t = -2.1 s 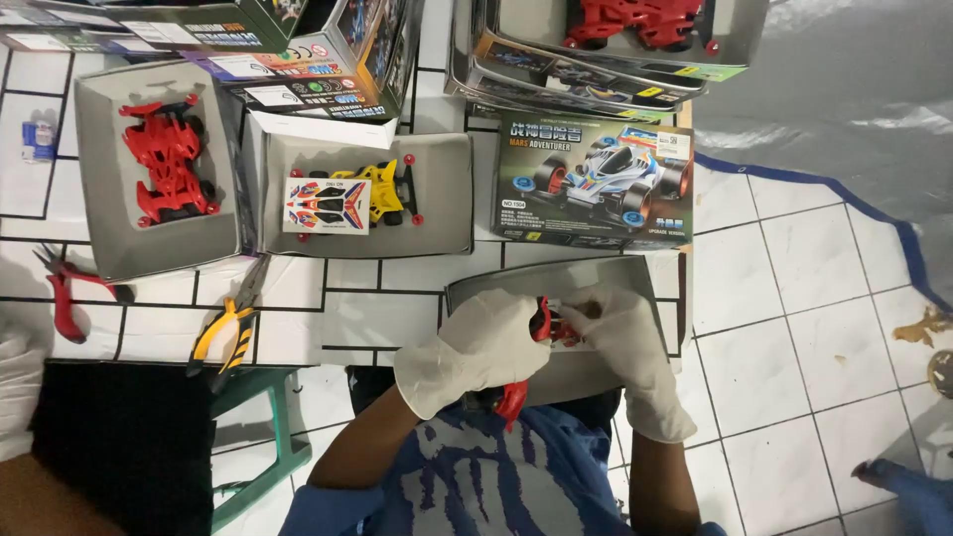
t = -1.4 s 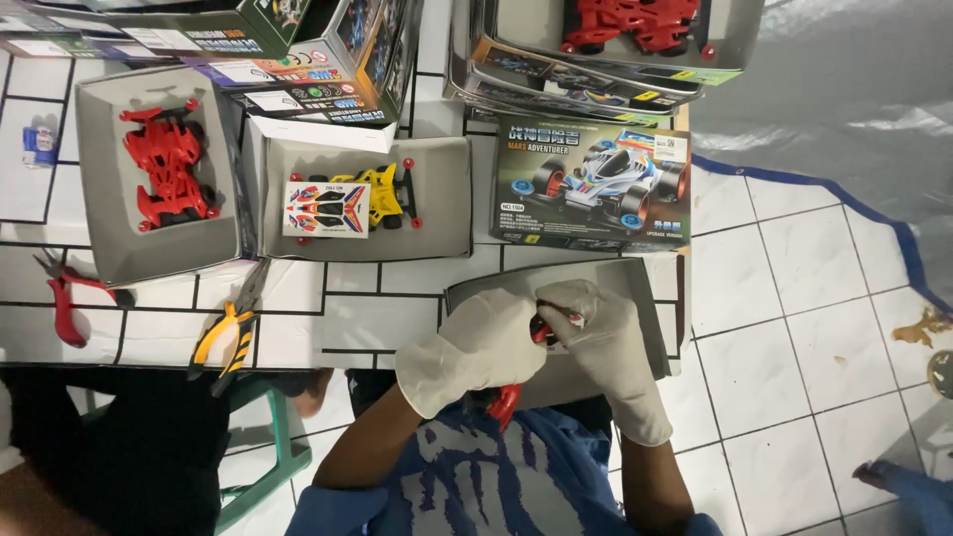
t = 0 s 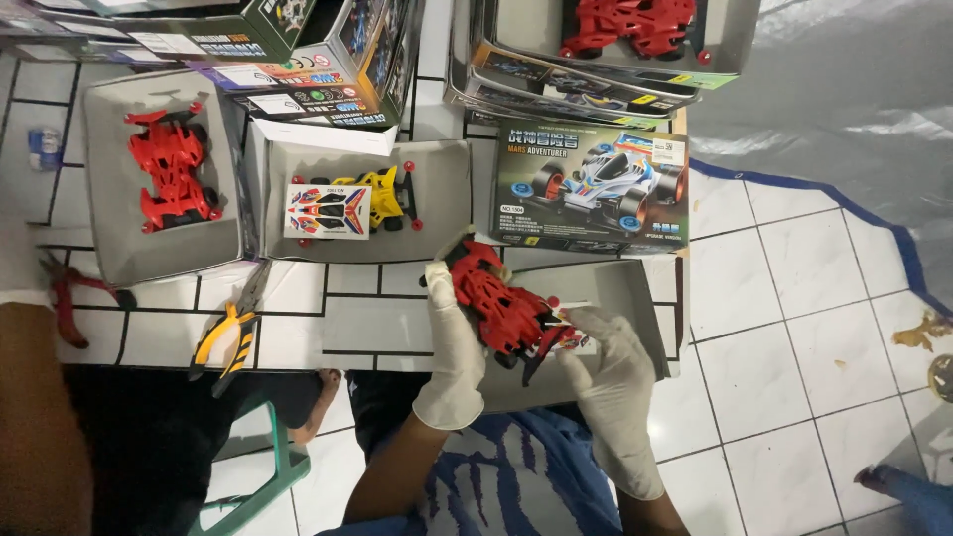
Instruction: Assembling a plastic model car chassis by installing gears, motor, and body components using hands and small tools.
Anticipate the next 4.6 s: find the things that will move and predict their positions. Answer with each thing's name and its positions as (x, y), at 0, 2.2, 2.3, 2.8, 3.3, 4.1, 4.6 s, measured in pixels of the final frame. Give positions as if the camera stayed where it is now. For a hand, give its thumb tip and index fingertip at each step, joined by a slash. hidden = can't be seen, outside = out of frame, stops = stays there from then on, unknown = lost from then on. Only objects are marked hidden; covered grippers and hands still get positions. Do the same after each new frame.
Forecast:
red car body shell: (502, 305) (506, 312) (503, 314) (539, 321) (585, 307) (598, 301) (589, 301)
black car chassis: (497, 319) (484, 295) (476, 297) (450, 293) (500, 301) (495, 322) (539, 320)
left hand: (446, 271)/(475, 242) (468, 293)/(491, 234) (444, 314)/(485, 238) (390, 286)/(435, 223) (475, 284)/(482, 251) (491, 296)/(488, 313) (514, 322)/(524, 290)
right hand: (558, 349)/(571, 324) (509, 379)/(530, 294) (504, 379)/(527, 298) (537, 383)/(556, 309) (587, 342)/(616, 294) (596, 342)/(635, 290) (590, 338)/(626, 291)

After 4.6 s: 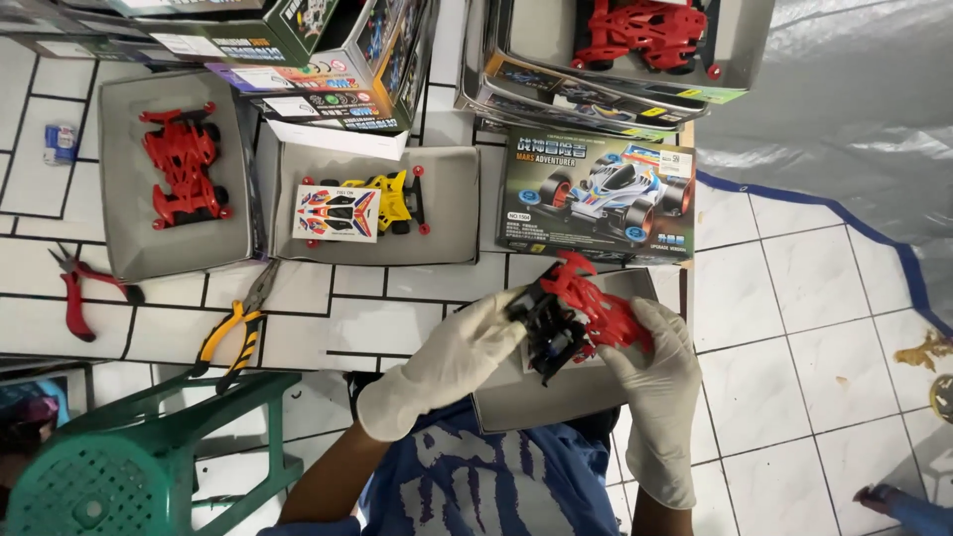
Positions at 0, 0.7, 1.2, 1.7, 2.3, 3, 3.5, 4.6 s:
red car body shell: (596, 308) (486, 318) (498, 321) (505, 315) (499, 321) (565, 337) (551, 348) (555, 340)
left hand: (520, 329)/(531, 297) (519, 332)/(526, 334) (516, 325)/(523, 316) (523, 321)/(534, 307) (527, 329)/(529, 313) (545, 401)/(521, 339) (551, 363)/(544, 346) (563, 357)/(550, 329)
right hand: (596, 346)/(633, 299) (539, 386)/(578, 317) (554, 329)/(568, 374) (557, 326)/(583, 380) (556, 339)/(573, 396) (618, 367)/(642, 377) (579, 345)/(586, 353) (581, 344)/(592, 360)

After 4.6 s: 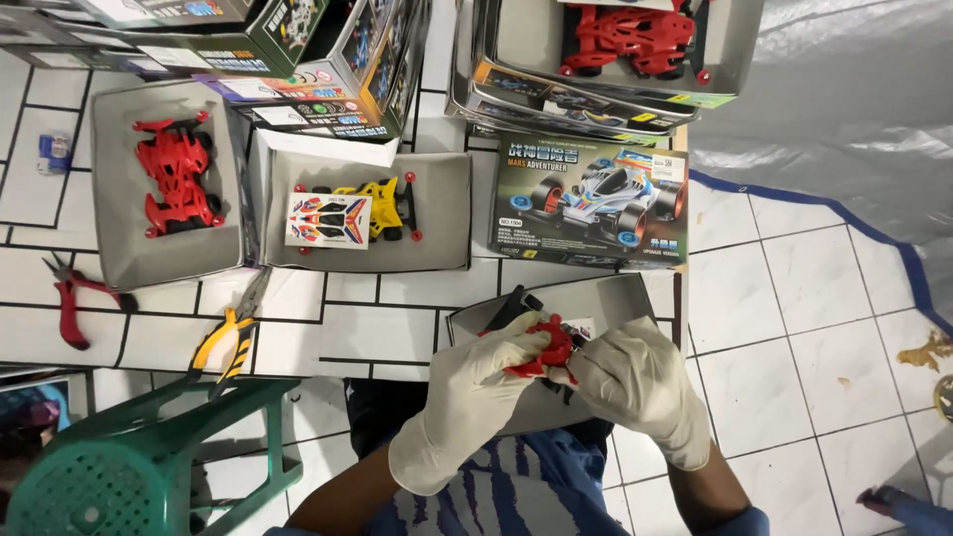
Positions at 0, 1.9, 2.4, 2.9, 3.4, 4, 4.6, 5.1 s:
red car body shell: (545, 350) (446, 354) (472, 345) (475, 355) (553, 342) (540, 353) (515, 328) (515, 328)
black car chassis: (533, 322) (533, 322) (528, 325) (573, 331) (629, 335) (600, 339) (497, 375) (490, 392)
small red spoiler: hidden (593, 365) (590, 344) (587, 324) (584, 306) stops
black toy wheel: hidden hidden hidden hidden hidden hidden (485, 327) (478, 356)
black toy wheel: hidden hidden hidden hidden hidden hidden (470, 413) (469, 445)
left hand: (553, 367)/(540, 339) (468, 349)/(481, 328) (489, 322)/(494, 305) (494, 342)/(496, 325) (560, 361)/(552, 312) (560, 337)/(554, 317) (517, 319)/(533, 324) (524, 346)/(499, 381)
right hand: (571, 354)/(583, 370) (585, 360)/(593, 362) (522, 361)/(547, 308) (555, 362)/(594, 300) (614, 343)/(668, 283) (575, 346)/(627, 291) (548, 347)/(549, 361) (524, 361)/(530, 362)

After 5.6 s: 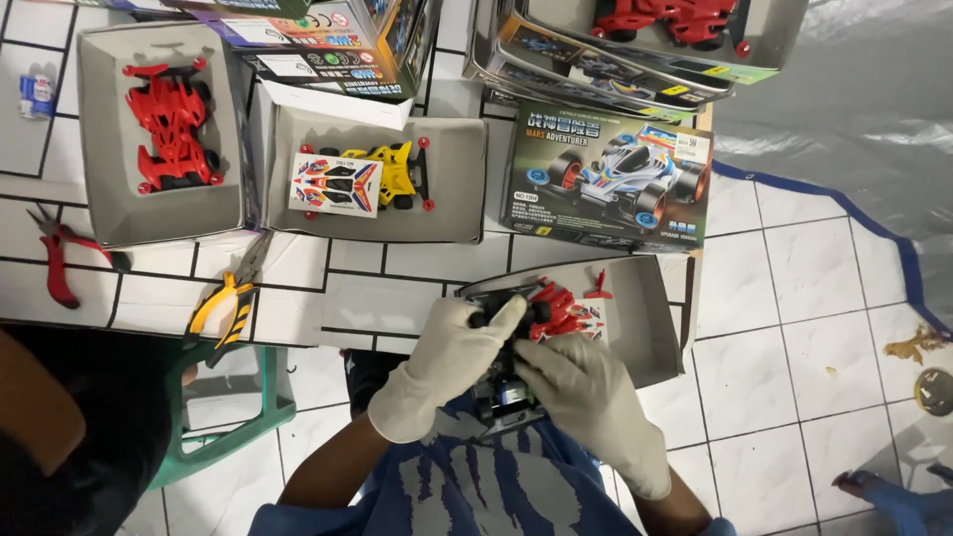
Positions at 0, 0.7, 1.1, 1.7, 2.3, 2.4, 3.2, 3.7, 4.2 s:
black car chassis: (503, 363) (526, 360) (528, 357) (521, 340) (528, 342) (522, 338) (496, 309) (521, 330) (542, 346)
black toy wheel: (478, 320) (506, 329) (511, 325) (478, 343) (486, 355) (479, 343) hidden hidden hidden
left hand: (522, 306)/(479, 342) (549, 317)/(517, 357) (552, 314)/(513, 353) (526, 328)/(520, 319) (528, 336)/(525, 343) (522, 324)/(521, 332) (491, 281)/(488, 272) (515, 322)/(511, 300) (369, 334)/(464, 223)
right hand: (522, 367)/(528, 353) (523, 359)/(531, 361) (521, 357)/(530, 358) (515, 349)/(542, 321) (528, 352)/(550, 329) (528, 352)/(551, 326) (585, 327)/(596, 325) (522, 357)/(528, 325) (548, 372)/(538, 365)

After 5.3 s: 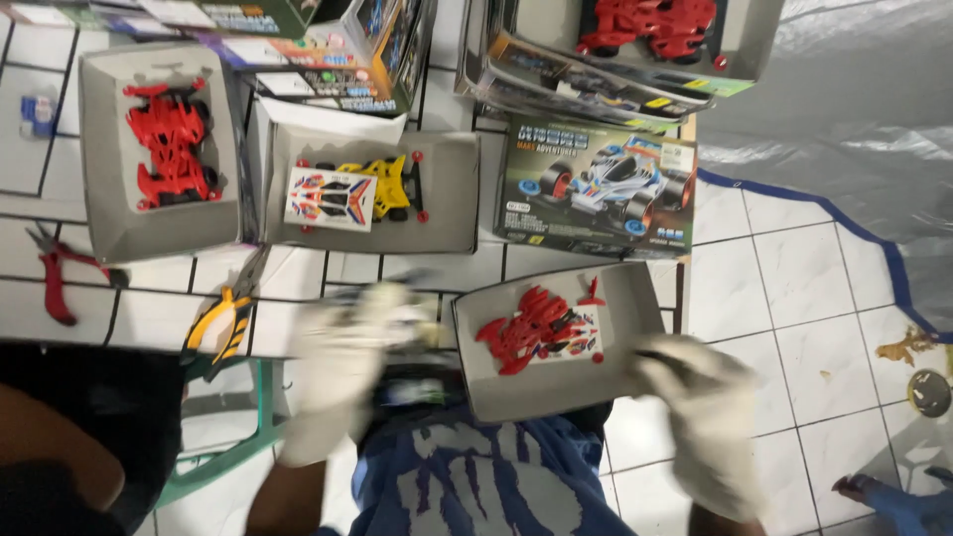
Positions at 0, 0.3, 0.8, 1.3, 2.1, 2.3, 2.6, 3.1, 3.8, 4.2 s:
black car chassis: (410, 345) (491, 370) (528, 350) (570, 343) (566, 338) (566, 338) (565, 336) (567, 325) (411, 315) (516, 327)
small black gear cover: hidden (591, 342) (571, 283) stops
left hand: (419, 320)/(443, 330) (494, 336)/(503, 323) (517, 308)/(519, 325) (480, 294)/(469, 341) (404, 385)/(433, 386) (518, 355)/(510, 359) (553, 391)/(530, 324) (555, 376)/(533, 349) (477, 351)/(459, 354) (500, 312)/(512, 374)
right hand: (663, 390)/(665, 362) (563, 348)/(567, 325) (531, 361)/(537, 354) (578, 331)/(580, 329) (605, 444)/(573, 440) (619, 368)/(600, 354) (596, 342)/(600, 332) (590, 349)/(586, 319) (603, 375)/(607, 361) (563, 354)/(560, 323)

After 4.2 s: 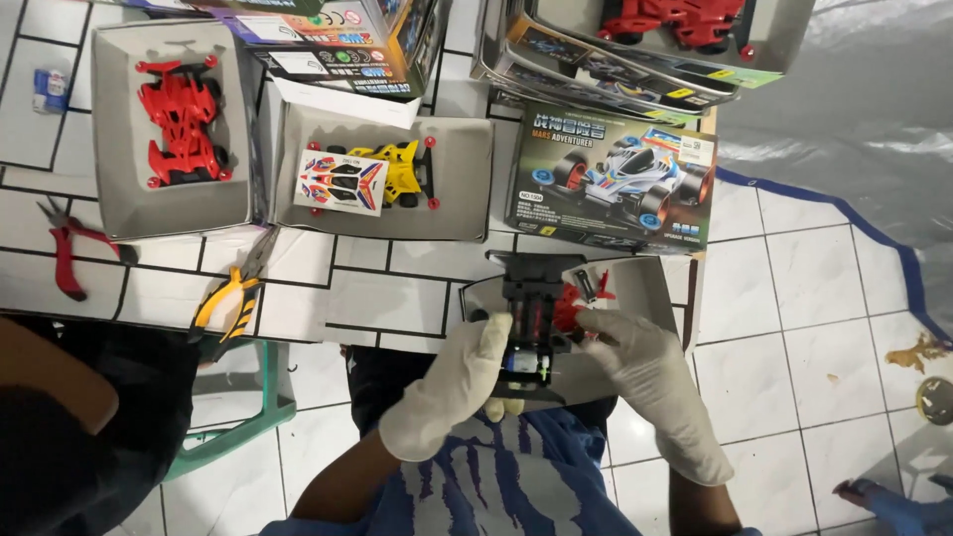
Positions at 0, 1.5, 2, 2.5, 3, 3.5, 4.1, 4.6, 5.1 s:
black car chassis: (529, 323) (579, 301) (579, 301) (579, 301) (579, 301) (568, 303) (554, 339) (505, 309) (490, 325)
thin metal axle: hidden (548, 398) (527, 393) hidden hidden hidden hidden (542, 361) hidden
left hand: (513, 308)/(522, 370) (544, 370)/(528, 363) (498, 338)/(486, 363) (547, 384)/(519, 388) (507, 336)/(501, 342) (580, 331)/(541, 316) (565, 335)/(548, 342) (480, 298)/(479, 300) (445, 321)/(493, 306)
right hand: (575, 352)/(573, 320) (599, 358)/(631, 322) (562, 420)/(555, 427) (540, 413)/(540, 422) (586, 375)/(565, 360) (585, 338)/(599, 328) (586, 328)/(582, 329) (575, 351)/(579, 336) (533, 342)/(553, 304)

